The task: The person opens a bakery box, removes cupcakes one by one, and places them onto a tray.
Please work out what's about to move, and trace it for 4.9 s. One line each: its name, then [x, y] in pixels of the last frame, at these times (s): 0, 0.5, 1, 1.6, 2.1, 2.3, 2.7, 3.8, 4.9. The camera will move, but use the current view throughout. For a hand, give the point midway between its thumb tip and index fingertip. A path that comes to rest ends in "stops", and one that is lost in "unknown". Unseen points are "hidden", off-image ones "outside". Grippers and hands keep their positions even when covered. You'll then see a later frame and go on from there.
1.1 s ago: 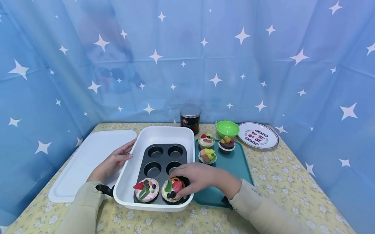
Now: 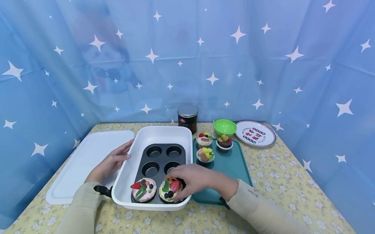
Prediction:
cream-frosted cupcake with strawberry and dark berries: [171, 190] [171, 190] [171, 190] [171, 191] [171, 190] [171, 191] [171, 190] [172, 187] [189, 165]
right hand: [173, 190] [173, 190] [173, 191] [173, 191] [173, 192] [173, 192] [174, 192] [174, 187] [193, 167]

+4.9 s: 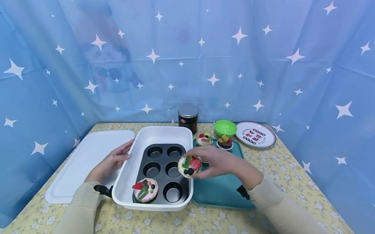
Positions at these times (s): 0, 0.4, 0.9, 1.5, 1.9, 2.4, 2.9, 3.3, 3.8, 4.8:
cream-frosted cupcake with strawberry and dark berries: [190, 166] [205, 160] [218, 153] [229, 149] [228, 154] [227, 159] stops
right hand: [193, 168] [208, 161] [222, 153] [232, 149] [232, 153] [231, 157] [231, 157] [232, 157] [233, 154] [213, 158]

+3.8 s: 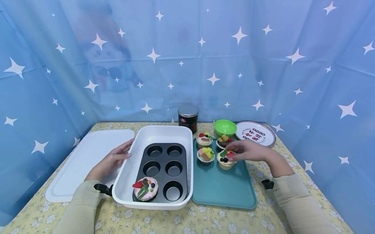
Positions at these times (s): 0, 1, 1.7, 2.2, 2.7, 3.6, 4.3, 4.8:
right hand: [232, 154] [212, 157] [178, 175] [165, 183] [152, 183] [148, 191] stops

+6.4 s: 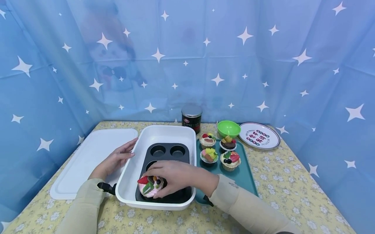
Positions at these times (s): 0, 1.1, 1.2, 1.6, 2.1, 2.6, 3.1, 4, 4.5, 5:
pink-frosted cupcake with strawberry and green leaves: [151, 185] [161, 173] [164, 172] [175, 167] [191, 161] [208, 161] [210, 169] [209, 180] [210, 179] hidden
right hand: [152, 187] [164, 176] [167, 174] [177, 169] [193, 163] [209, 161] [212, 169] [211, 178] [213, 178] unknown

